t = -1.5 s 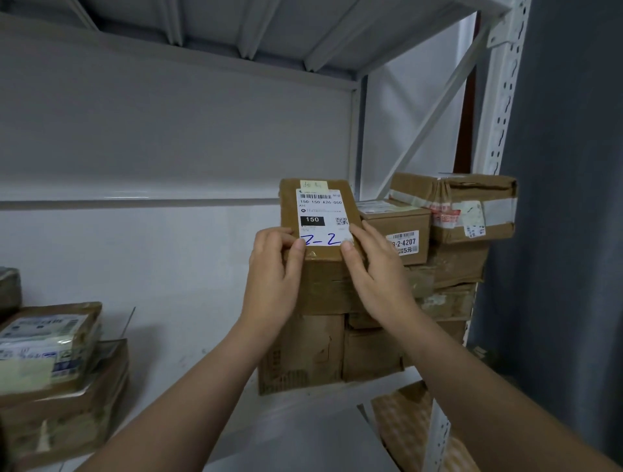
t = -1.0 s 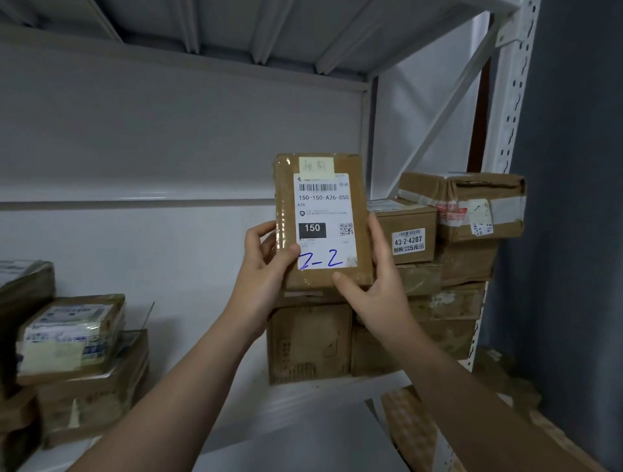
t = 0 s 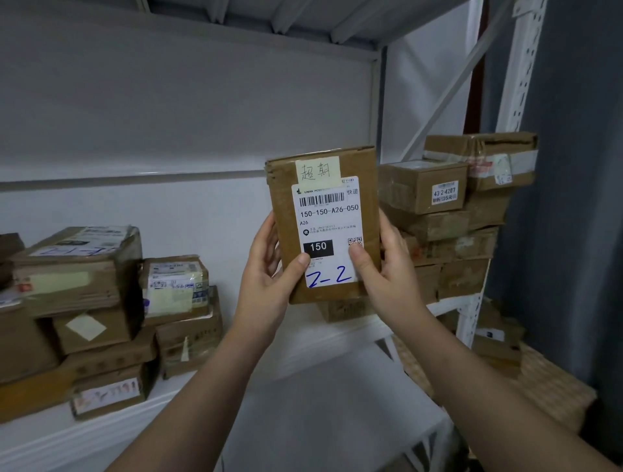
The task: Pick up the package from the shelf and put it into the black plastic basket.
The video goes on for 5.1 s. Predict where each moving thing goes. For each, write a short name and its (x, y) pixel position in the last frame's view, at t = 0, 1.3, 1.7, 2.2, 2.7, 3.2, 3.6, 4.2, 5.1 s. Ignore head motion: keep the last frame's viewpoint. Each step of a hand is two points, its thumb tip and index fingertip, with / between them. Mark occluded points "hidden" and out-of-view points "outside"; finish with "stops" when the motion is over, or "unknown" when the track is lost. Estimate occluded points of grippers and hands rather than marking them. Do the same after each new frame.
small cardboard box labeled 150 and 2-2: (325, 224) outside outside outside outside outside outside outside outside
left hand: (307, 255)/(280, 210) outside outside outside outside outside outside outside outside
right hand: (351, 240)/(367, 202) outside outside outside outside outside outside outside outside

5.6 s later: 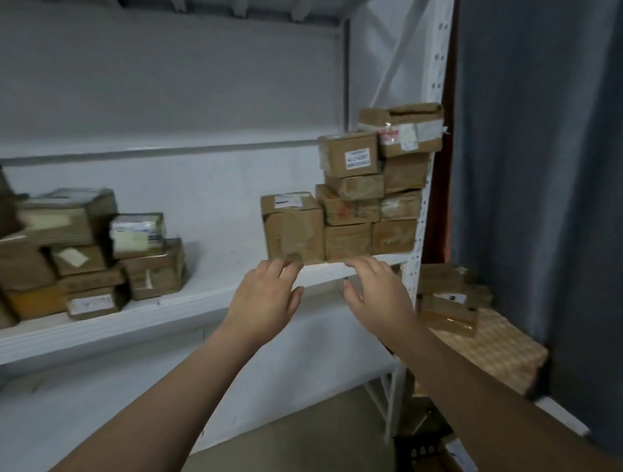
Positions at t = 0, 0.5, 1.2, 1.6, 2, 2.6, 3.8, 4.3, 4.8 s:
cardboard box labeled 032: (293, 229) (293, 229) (275, 212) (258, 198) (246, 199) (235, 204) (499, 442) outside outside
left hand: (301, 286)/(298, 263) (278, 232)/(277, 205) (254, 220)/(254, 226) (246, 211)/(233, 203) (225, 204)/(214, 191) (214, 210)/(201, 194) (443, 425)/(416, 366) outside outside
right hand: (347, 278)/(345, 259) (321, 231)/(321, 216) (290, 209)/(304, 198) (281, 223)/(289, 198) (264, 204)/(284, 183) (258, 212)/(277, 190) outside/(613, 458) outside outside

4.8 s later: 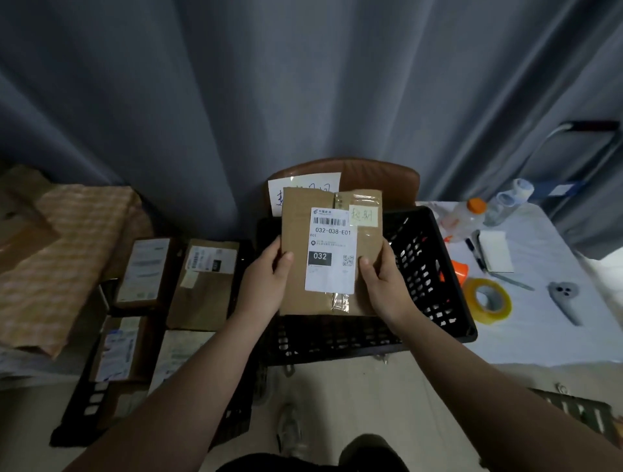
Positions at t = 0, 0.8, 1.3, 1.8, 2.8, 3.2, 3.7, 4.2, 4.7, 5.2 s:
cardboard box labeled 032: (331, 252) (344, 261) (343, 263) (347, 259) stops
left hand: (288, 250)/(290, 229) (329, 274)/(310, 261) (326, 282)/(310, 266) (282, 286)/(268, 273) unknown
right hand: (361, 254)/(372, 232) (354, 266)/(368, 251) (349, 270)/(366, 258) (315, 257)/(308, 241) unknown

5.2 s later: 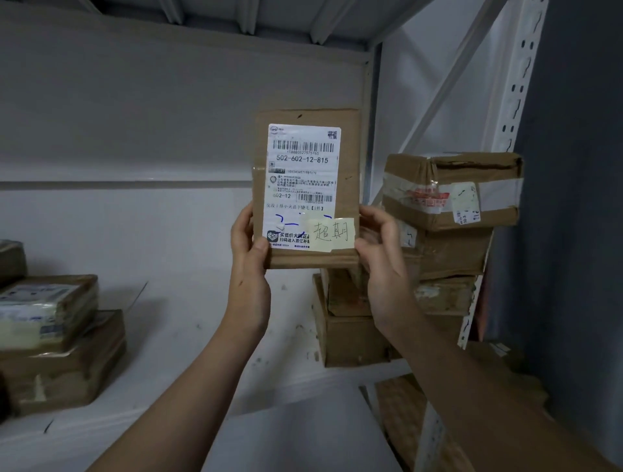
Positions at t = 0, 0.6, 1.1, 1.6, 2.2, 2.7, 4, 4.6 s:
small cardboard box with 43-2-4207 sticker: (307, 188) (424, 429) hidden hidden hidden hidden hidden hidden
left hand: (266, 229)/(265, 197) outside/(366, 419) unknown
right hand: (356, 239)/(352, 209) outside unknown

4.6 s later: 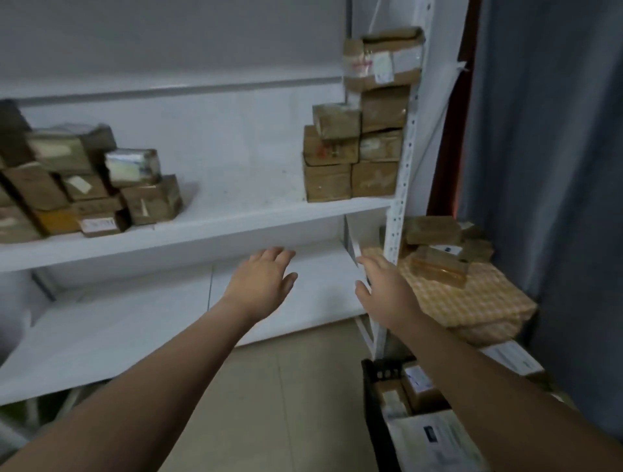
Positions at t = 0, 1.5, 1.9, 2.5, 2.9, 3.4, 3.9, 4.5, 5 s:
worn cardboard box with white tape band: (384, 59) (369, 39) outside outside (296, 22) (201, 130) (193, 181) stops
left hand: (294, 270)/(292, 246) (360, 42)/(356, 25) (330, 32)/(325, 31) (324, 41)/(308, 4) (304, 75)/(264, 38) (196, 162)/(179, 133) (178, 196)/(182, 179) (232, 169)/(232, 160) (324, 148)/(322, 107)
right hand: (359, 279)/(358, 256) (386, 43)/(400, 17) (373, 22)/(391, 6) (371, 41)/(387, 9) (320, 53)/(333, 15) (221, 154)/(216, 131) (210, 188)/(210, 176) (250, 168)/(247, 161) (344, 136)/(342, 123)

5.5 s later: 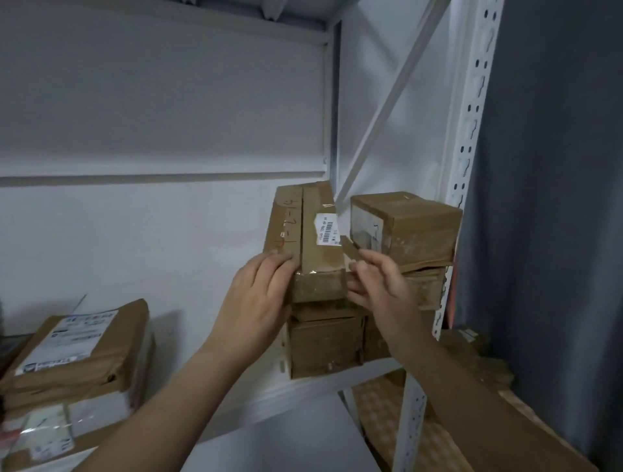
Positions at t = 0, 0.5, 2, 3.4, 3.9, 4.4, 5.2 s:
long narrow cardboard box marked 4-2-14: (307, 241) (232, 236) (78, 307) (42, 335) stops
cardboard box with red printing: (321, 309) (321, 309) (321, 309) (321, 309) (332, 276) (322, 278) (274, 307)
left hand: (287, 294)/(293, 257) (189, 343)/(168, 289) (52, 385)/(27, 299) (207, 317)/(211, 295) (324, 318)/(315, 269) (302, 278)/(288, 269) (235, 293)/(165, 244)
right hand: (356, 262)/(354, 250) (223, 251)/(257, 229) (52, 279)/(86, 274) (262, 292)/(253, 280) (384, 308)/(382, 289) (348, 307)/(357, 288) (321, 310)/(330, 270)

